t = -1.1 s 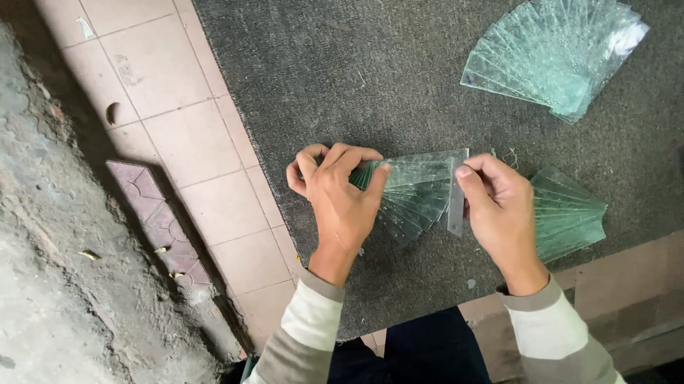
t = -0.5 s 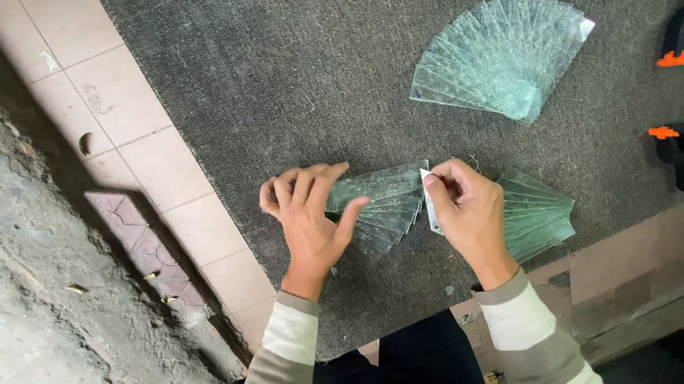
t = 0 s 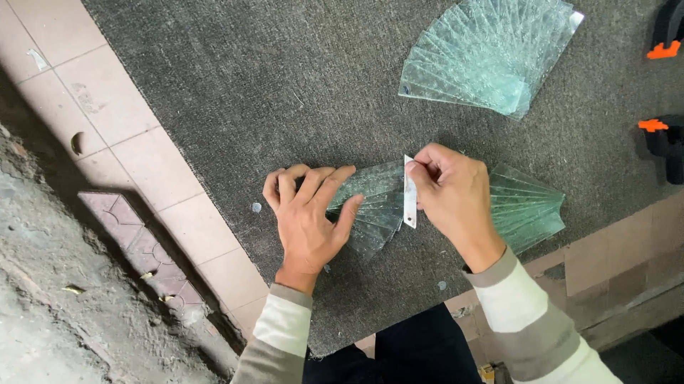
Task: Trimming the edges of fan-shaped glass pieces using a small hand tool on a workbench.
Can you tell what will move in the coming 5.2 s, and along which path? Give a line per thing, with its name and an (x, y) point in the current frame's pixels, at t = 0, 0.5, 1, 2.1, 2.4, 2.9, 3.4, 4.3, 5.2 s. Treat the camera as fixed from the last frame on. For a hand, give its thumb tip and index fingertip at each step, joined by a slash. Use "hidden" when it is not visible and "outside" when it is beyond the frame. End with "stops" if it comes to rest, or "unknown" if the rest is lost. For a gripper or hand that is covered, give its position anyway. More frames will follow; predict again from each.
metal utility blade: (410, 193) (407, 189) (402, 203) (410, 195) (401, 193) (412, 202) (415, 202) (410, 199) (414, 210)
right hand: (415, 169)/(411, 178) (415, 164)/(409, 174) (410, 173)/(404, 184) (413, 174)/(413, 182) (404, 172)/(403, 183) (415, 176)/(412, 185) (415, 176)/(413, 186) (408, 183)/(408, 194) (413, 180)/(410, 191)

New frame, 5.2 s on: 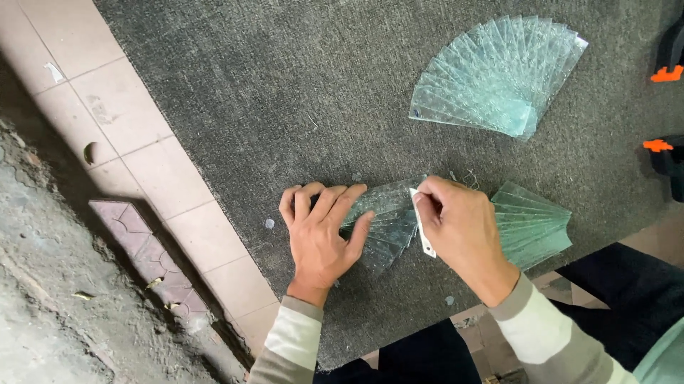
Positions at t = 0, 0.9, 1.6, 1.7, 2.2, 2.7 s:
metal utility blade: (422, 224) (425, 225) (426, 223) (434, 235) (427, 300) (441, 292)
stack of glass strips: (386, 222) (386, 220) (386, 219) (386, 215) (390, 210) (368, 214)
left hand: (372, 207)/(363, 186) (372, 207)/(363, 184) (373, 207)/(364, 186) (368, 209)/(366, 185) (358, 223)/(391, 210) (412, 235)/(419, 195)
right hand: (421, 195)/(418, 206) (423, 195)/(421, 210) (428, 199)/(428, 213) (439, 217)/(433, 228) (429, 273)/(426, 291) (450, 267)/(446, 287)

